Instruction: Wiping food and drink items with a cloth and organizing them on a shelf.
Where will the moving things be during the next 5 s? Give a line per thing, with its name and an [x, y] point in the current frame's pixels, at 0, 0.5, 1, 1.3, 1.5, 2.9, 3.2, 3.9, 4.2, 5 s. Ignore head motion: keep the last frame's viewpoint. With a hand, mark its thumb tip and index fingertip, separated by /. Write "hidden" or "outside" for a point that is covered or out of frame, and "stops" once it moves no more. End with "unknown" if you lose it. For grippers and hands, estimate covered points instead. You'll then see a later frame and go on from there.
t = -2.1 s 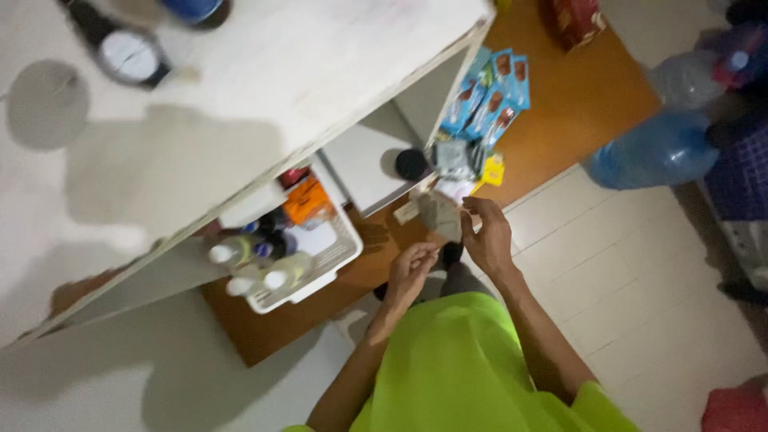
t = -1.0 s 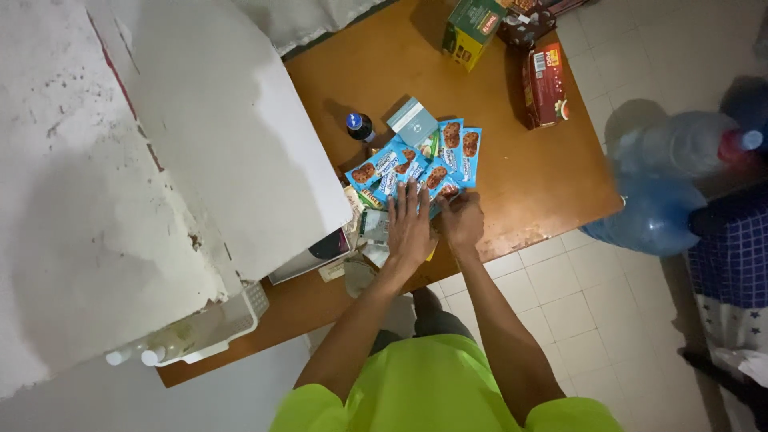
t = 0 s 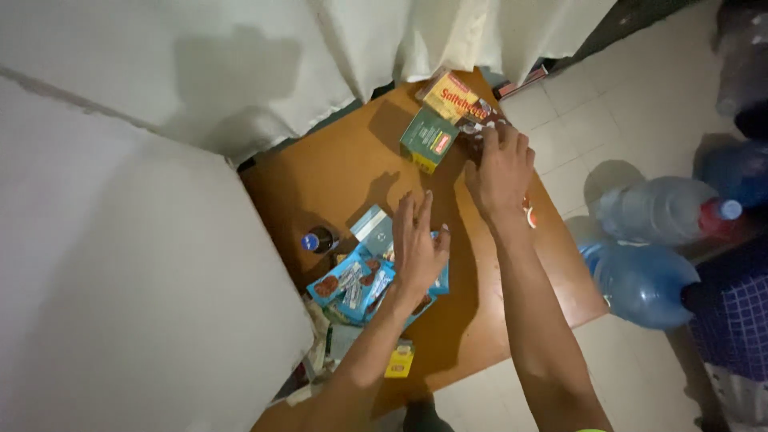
Saltcheese cracker pack: [462, 108] [463, 106] [462, 108] [487, 126] [496, 152] outside outside outside outside outside
grey cloth: [331, 370] [331, 370] [331, 370] [331, 370] [331, 370] [331, 370] [326, 367] [337, 380] outside outside
left hand: [442, 227]/[427, 192] [443, 225]/[432, 192] [448, 231]/[438, 195] [451, 239]/[441, 207] [455, 247]/[442, 217] outside outside outside outside outside
right hand: [473, 164]/[486, 131] [484, 151]/[493, 107] [464, 154]/[486, 104] [478, 174]/[513, 134] [480, 201]/[529, 174] outside [313, 420]/[322, 401] [324, 422]/[326, 419] outside outside

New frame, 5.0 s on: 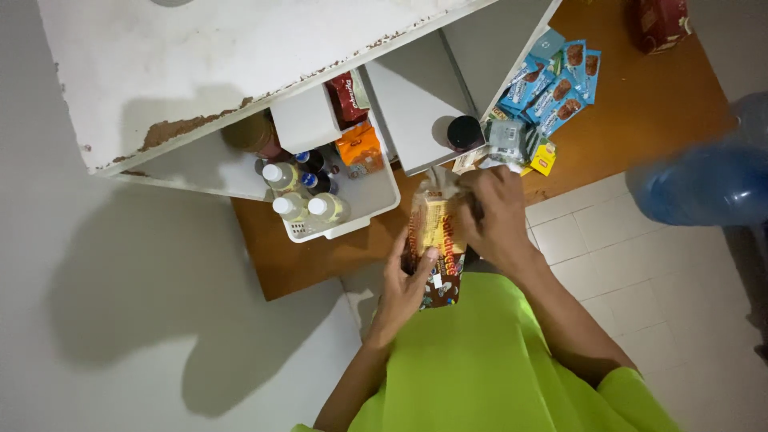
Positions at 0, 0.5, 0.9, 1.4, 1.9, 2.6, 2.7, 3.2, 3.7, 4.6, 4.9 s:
Saltcheese cracker pack: [437, 250] [411, 211] [422, 234] [415, 232] [388, 206] [394, 220] [407, 226] [415, 237] [425, 266] [395, 223] [405, 225]
grey cloth: [444, 184] [419, 231] [439, 191] [478, 197] [426, 234] [471, 246] [445, 242] [443, 226] [436, 217] [437, 264] [477, 236]
left hand: [433, 251]/[419, 222] [386, 226]/[398, 218] [397, 226]/[394, 212] [385, 223]/[415, 211] [362, 211]/[377, 200] [362, 220]/[381, 212] [373, 224]/[394, 214] [379, 236]/[385, 238] [412, 259]/[437, 251] [357, 208]/[407, 197] [380, 215]/[412, 203]
right hand: [466, 203]/[463, 184] [432, 270]/[426, 258] [462, 219]/[448, 202] [509, 214]/[499, 202] [456, 265]/[437, 249] [515, 252]/[510, 241] [477, 261]/[463, 248] [452, 232]/[438, 210] [455, 220]/[435, 192] [463, 309]/[430, 293] [499, 262]/[492, 237]

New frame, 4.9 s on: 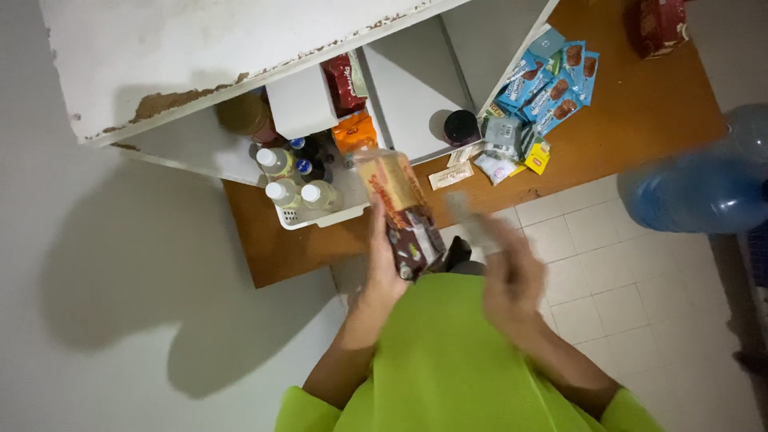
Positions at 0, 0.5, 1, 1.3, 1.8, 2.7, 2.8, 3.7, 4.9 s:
Saltcheese cracker pack: [400, 212] [418, 243] [392, 223] [394, 209] [424, 252] [381, 223] [394, 234] [376, 214] [395, 241]
grey cloth: [469, 221] [430, 171] [432, 237] [417, 247] [425, 197] [403, 228] [408, 206] [390, 218] [441, 235]
left hand: [375, 201]/[408, 191] [387, 224]/[430, 224] [356, 206]/[410, 195] [363, 202]/[408, 189] [407, 229]/[428, 229] [356, 211]/[375, 196] [374, 224]/[389, 204] [363, 232]/[369, 213] [371, 220]/[393, 209]
right hand: [491, 251]/[485, 225] [444, 185]/[430, 158] [459, 279]/[438, 254] [443, 294]/[424, 283] [448, 201]/[427, 178] [438, 267]/[412, 241] [436, 241]/[417, 210] [416, 264]/[386, 244] [460, 260]/[433, 239]

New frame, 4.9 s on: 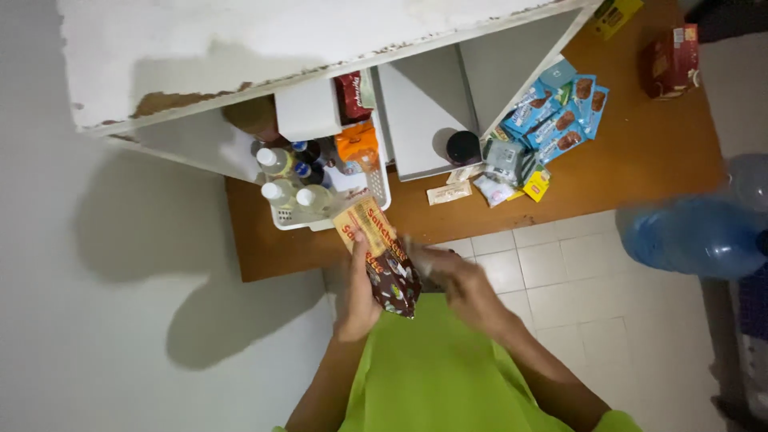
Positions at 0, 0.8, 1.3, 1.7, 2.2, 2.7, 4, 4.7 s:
Saltcheese cracker pack: [378, 257] [448, 235] [466, 202] [486, 162] [480, 141] [425, 135] [412, 131] [409, 122]
grey cloth: [422, 258] [468, 206] [462, 207] [455, 207] stops
shallow white tray: [428, 114] [428, 114] [428, 114] [426, 124] [424, 145] [434, 183] [434, 198] [433, 199]
left hand: [356, 235]/[380, 225] [407, 242]/[427, 223] [412, 201]/[427, 197] [416, 176]/[413, 176] [417, 218]/[423, 216] [426, 258]/[420, 250] [425, 270]/[411, 260] [427, 271]/[421, 269]
right hand: [441, 283]/[416, 260] [465, 227]/[461, 225] [471, 235]/[478, 203] [488, 220]/[506, 184] [482, 201]/[494, 160] [448, 162]/[439, 135] [431, 150]/[412, 123] [425, 141]/[416, 111]

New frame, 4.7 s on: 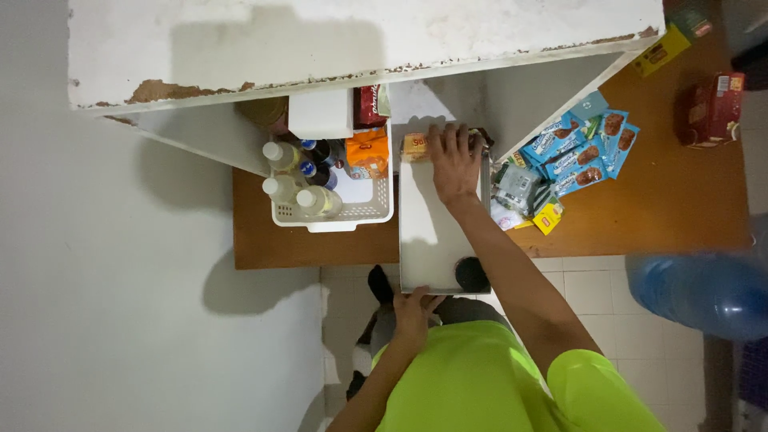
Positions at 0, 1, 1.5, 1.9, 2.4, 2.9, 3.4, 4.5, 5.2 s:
Saltcheese cracker pack: [430, 145] [438, 86] stops
shallow white tray: [443, 218] [444, 214] [440, 182] [435, 170] [433, 159] [439, 147] stops
green and yellow tea box: [672, 41] [672, 41] [672, 41] [672, 41] [672, 41] [672, 41] [672, 41] [739, 33] [645, 184]
left hand: [427, 286]/[421, 282] [424, 287]/[408, 275] [418, 253]/[403, 246] [415, 233]/[422, 239] [412, 227]/[420, 228] [420, 221]/[426, 225] [493, 241]/[497, 235] [646, 153]/[635, 129] [565, 250]/[559, 180]
right hand: [443, 156]/[438, 125] [450, 205]/[452, 171] [474, 235]/[481, 209] [477, 240]/[486, 214] [464, 244]/[476, 220] [446, 254]/[464, 234] [546, 219]/[564, 203] [679, 85]/[725, 42] [586, 244]/[624, 194]

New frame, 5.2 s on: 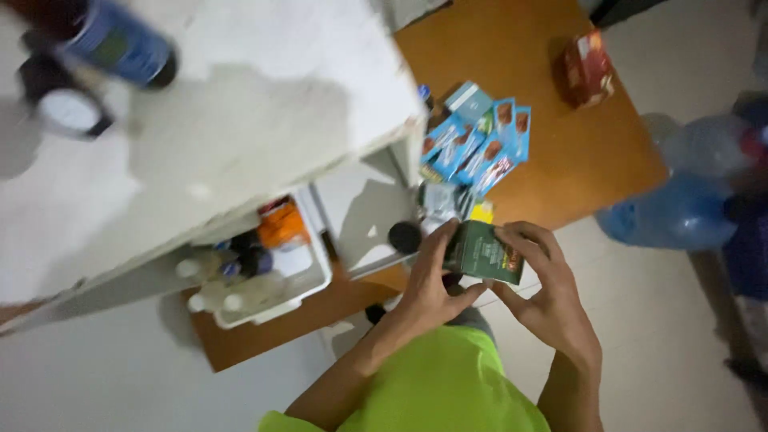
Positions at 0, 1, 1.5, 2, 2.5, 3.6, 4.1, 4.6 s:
grey cloth: hidden [409, 271] [418, 284] [329, 380] [343, 369] [286, 368] [331, 356] [365, 353]
green and yellow tea box: [485, 252] [320, 370] [347, 351] [341, 382] [332, 404] [279, 362] [298, 392] [326, 366]
left hand: [484, 285]/[451, 221] [350, 374]/[320, 340] [377, 355]/[341, 325] [380, 381]/[348, 332] [354, 397]/[330, 330] [271, 359]/[277, 315] [262, 362]/[283, 318] [301, 341]/[296, 325]
right hand: [491, 284]/[503, 229] [407, 277]/[411, 260] [429, 288]/[430, 283] [367, 384]/[364, 376] [378, 343]/[377, 334] [303, 398]/[298, 395] [357, 361]/[361, 352] [362, 349]/[371, 334]

